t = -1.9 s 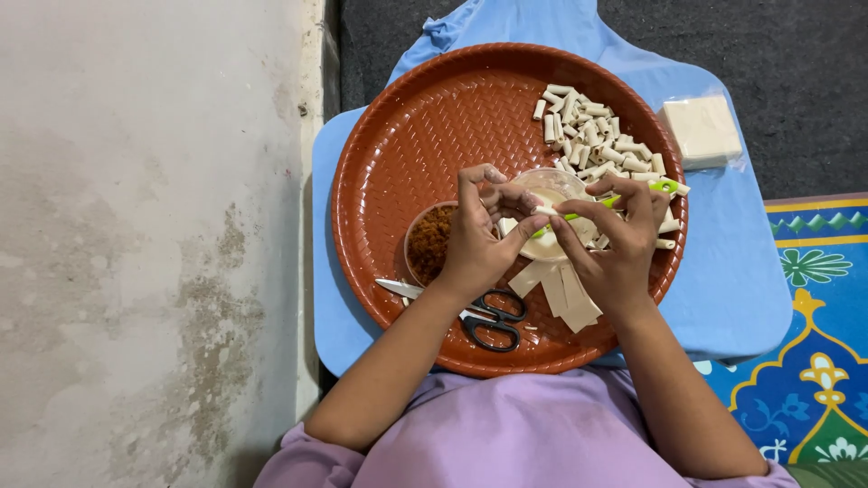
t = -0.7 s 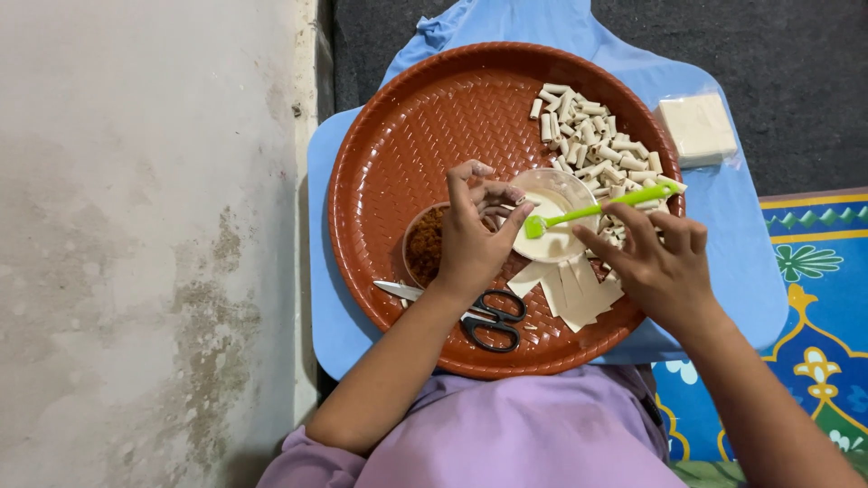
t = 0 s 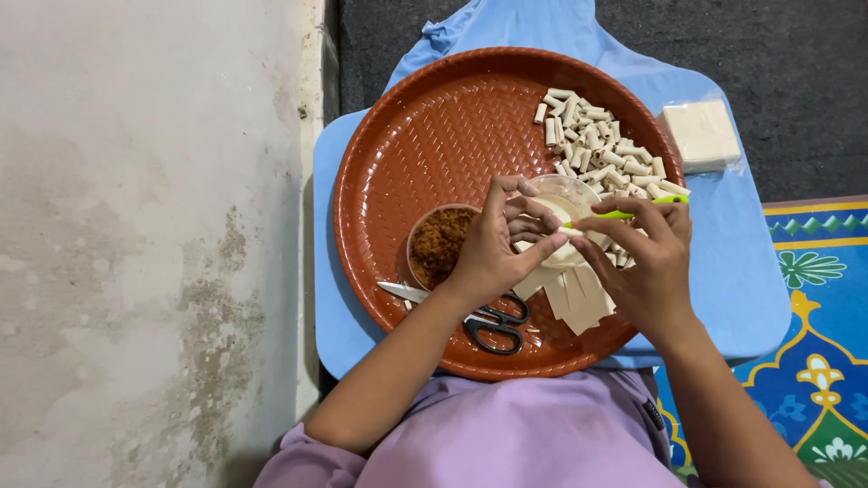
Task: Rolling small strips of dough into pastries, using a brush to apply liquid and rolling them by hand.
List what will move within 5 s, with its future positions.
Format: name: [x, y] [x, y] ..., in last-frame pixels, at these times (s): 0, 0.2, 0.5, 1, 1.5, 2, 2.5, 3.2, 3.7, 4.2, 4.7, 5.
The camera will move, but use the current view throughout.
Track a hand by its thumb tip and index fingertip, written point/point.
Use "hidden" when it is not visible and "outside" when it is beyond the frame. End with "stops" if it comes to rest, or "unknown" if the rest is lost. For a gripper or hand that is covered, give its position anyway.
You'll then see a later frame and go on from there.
green silicone brush: [617, 214] [611, 213] [601, 216] [609, 216] [588, 183] stops
pale dough strip: hidden hidden hidden hidden hidden hidden hidden [403, 247] [407, 244] [417, 239] stops
left hand: [559, 245]/[531, 194] [560, 240]/[533, 192] [546, 227]/[530, 197] [536, 229]/[531, 197] [529, 219]/[508, 191] [531, 206]/[506, 189] [537, 228]/[527, 215] [405, 262]/[409, 261] [408, 254]/[411, 261] [414, 255]/[417, 251] stops
right hand: [572, 238]/[579, 226] [600, 228]/[609, 215] [675, 200]/[690, 192] [679, 201]/[684, 185] [624, 248]/[641, 213] [551, 281]/[588, 272] [581, 279]/[589, 279] [473, 239]/[472, 228] [466, 244]/[469, 239] [460, 241]/[461, 239] [456, 242]/[462, 236] [464, 237]/[468, 230]

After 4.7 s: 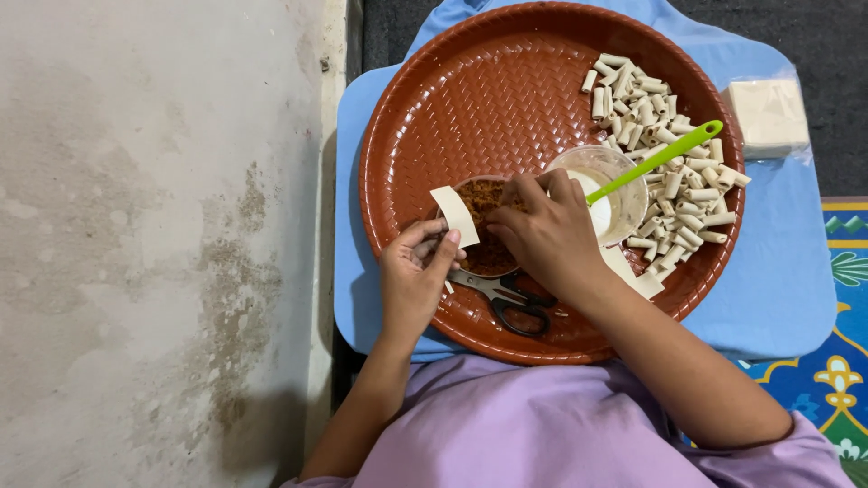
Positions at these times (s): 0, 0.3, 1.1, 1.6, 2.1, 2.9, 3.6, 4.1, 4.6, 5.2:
pale dough strip: [456, 216] [460, 219] [465, 222] [470, 222] [466, 222] [465, 222] [467, 221] [466, 221] [466, 219] [474, 221]
left hand: [457, 235]/[455, 228] [459, 236]/[455, 228] [461, 238]/[459, 228] [472, 241]/[469, 235] [472, 237]/[468, 229] [473, 237]/[467, 231] [469, 238]/[469, 230] [470, 240]/[467, 229] [470, 239]/[467, 227] [490, 245]/[481, 239]
right hand: [492, 224]/[499, 218] [504, 219]/[508, 212] [493, 232]/[500, 227] [488, 232]/[497, 233] [498, 226]/[502, 218] [493, 233]/[499, 224] [496, 232]/[494, 229] [495, 229]/[497, 239] [494, 228]/[493, 232] [495, 237]/[502, 232]

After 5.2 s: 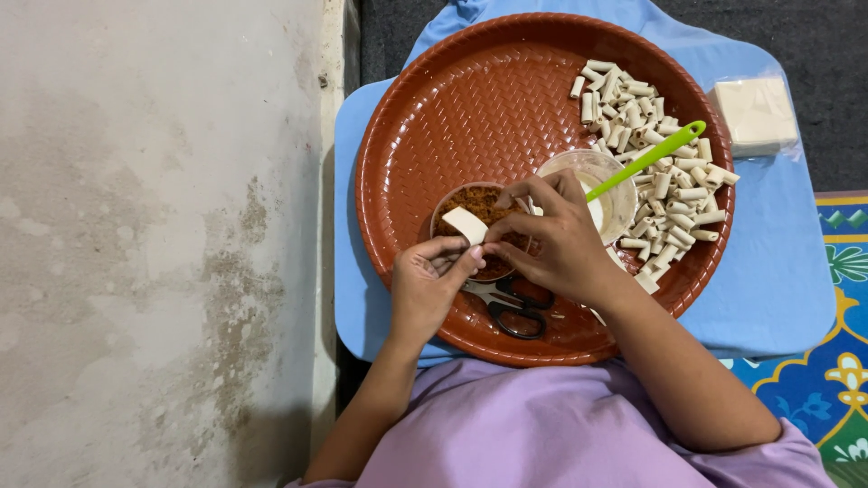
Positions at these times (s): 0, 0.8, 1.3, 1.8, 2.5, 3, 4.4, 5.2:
left hand: [483, 249]/[474, 244] [468, 242]/[466, 237] [464, 238]/[463, 234] [466, 242]/[468, 236] [475, 246]/[471, 248] [461, 237]/[469, 249] stops
right hand: [488, 242]/[494, 236] [479, 241]/[481, 233] [492, 220]/[499, 220] [484, 235]/[492, 244] [484, 234]/[486, 234] [476, 236]/[487, 242] [479, 242]/[482, 229] [484, 244]/[493, 227]

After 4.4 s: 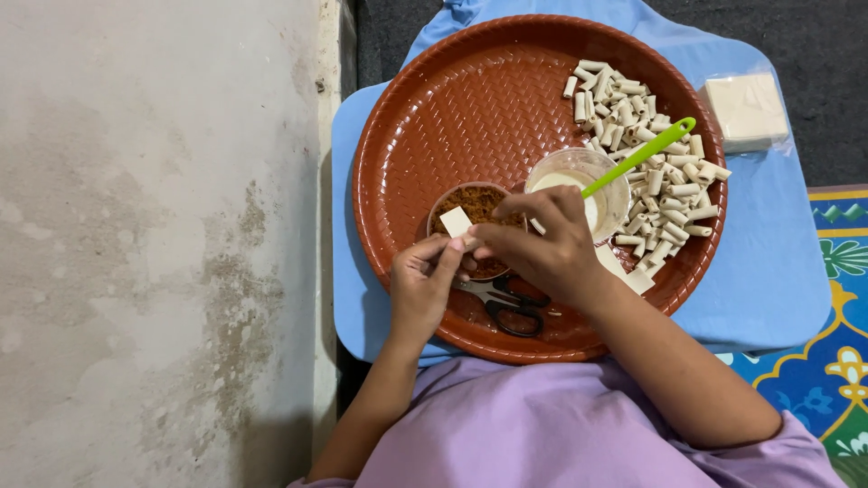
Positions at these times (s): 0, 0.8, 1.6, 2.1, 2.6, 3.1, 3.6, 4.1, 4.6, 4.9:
pale dough strip: [458, 226] [461, 226] [457, 225] [463, 227] [460, 225] [464, 228] [464, 227] [474, 228] [479, 239] [479, 241]
left hand: [460, 239]/[477, 256] [462, 243]/[475, 251] [461, 238]/[474, 237] [467, 241]/[479, 247] [460, 241]/[473, 242] [465, 245]/[476, 258] [458, 242]/[477, 242] [469, 244]/[477, 232] [482, 240]/[487, 248] [484, 242]/[488, 255]

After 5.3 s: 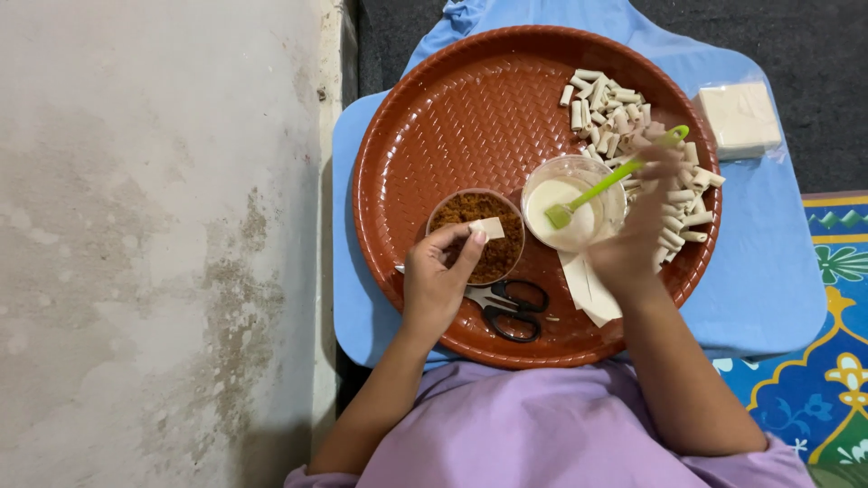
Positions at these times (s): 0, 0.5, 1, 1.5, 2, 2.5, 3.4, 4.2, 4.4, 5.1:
green silicone brush: [617, 175] [617, 175] [649, 236] [639, 258] [653, 246] [647, 245] [623, 173] stops
pale dough strip: [486, 229] [530, 212] [541, 207] [542, 208] [542, 207] [538, 209] [542, 209] [554, 220] [556, 215] [564, 212]
left hand: [480, 235]/[487, 238] [524, 221]/[515, 213] [539, 217]/[530, 211] [539, 214]/[533, 210] [539, 215]/[531, 211] [541, 221]/[535, 211] [544, 223]/[535, 212] [558, 225]/[544, 223] [566, 222]/[554, 211] [566, 216]/[556, 216]
right hand: [539, 207]/[624, 154] [628, 168]/[695, 105] [664, 243]/[667, 241] [657, 273]/[646, 267] [682, 271]/[666, 258] [680, 263]/[681, 253] [739, 123]/[699, 92] [571, 215]/[567, 220] [570, 213]/[571, 212] [575, 213]/[575, 218]

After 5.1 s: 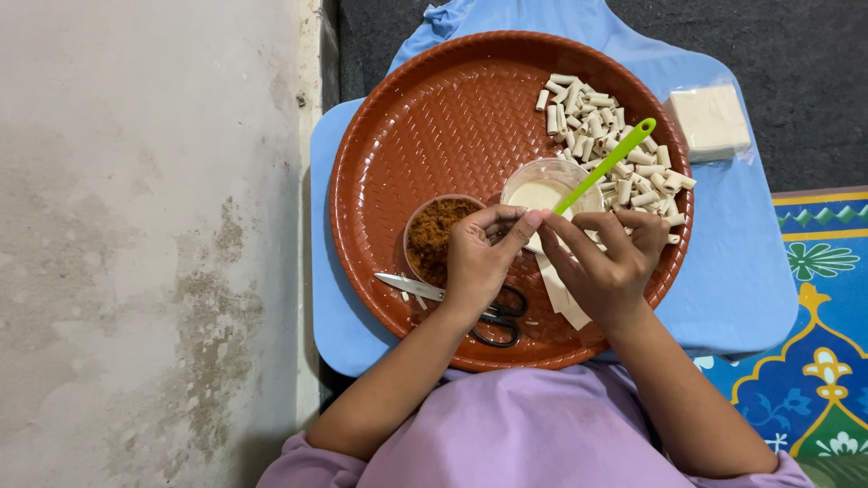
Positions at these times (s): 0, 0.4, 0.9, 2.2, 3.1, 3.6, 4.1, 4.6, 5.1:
pale dough strip: hidden hidden hidden hidden [441, 277] [406, 245] [406, 232] [425, 237] [432, 228]
left hand: [540, 217]/[532, 217] [546, 226]/[535, 215] [543, 224]/[536, 218] [524, 296]/[527, 279] [441, 282]/[439, 278] [403, 268]/[400, 250] [404, 247]/[398, 230] [423, 254]/[414, 239] [429, 245]/[428, 233]
right hand: [550, 214]/[549, 219] [555, 211]/[552, 214] [542, 224]/[548, 207] [617, 300]/[615, 279] [476, 234]/[475, 214] [452, 240]/[457, 234] [459, 247]/[468, 235] [467, 231]/[469, 223] [451, 233]/[453, 239]

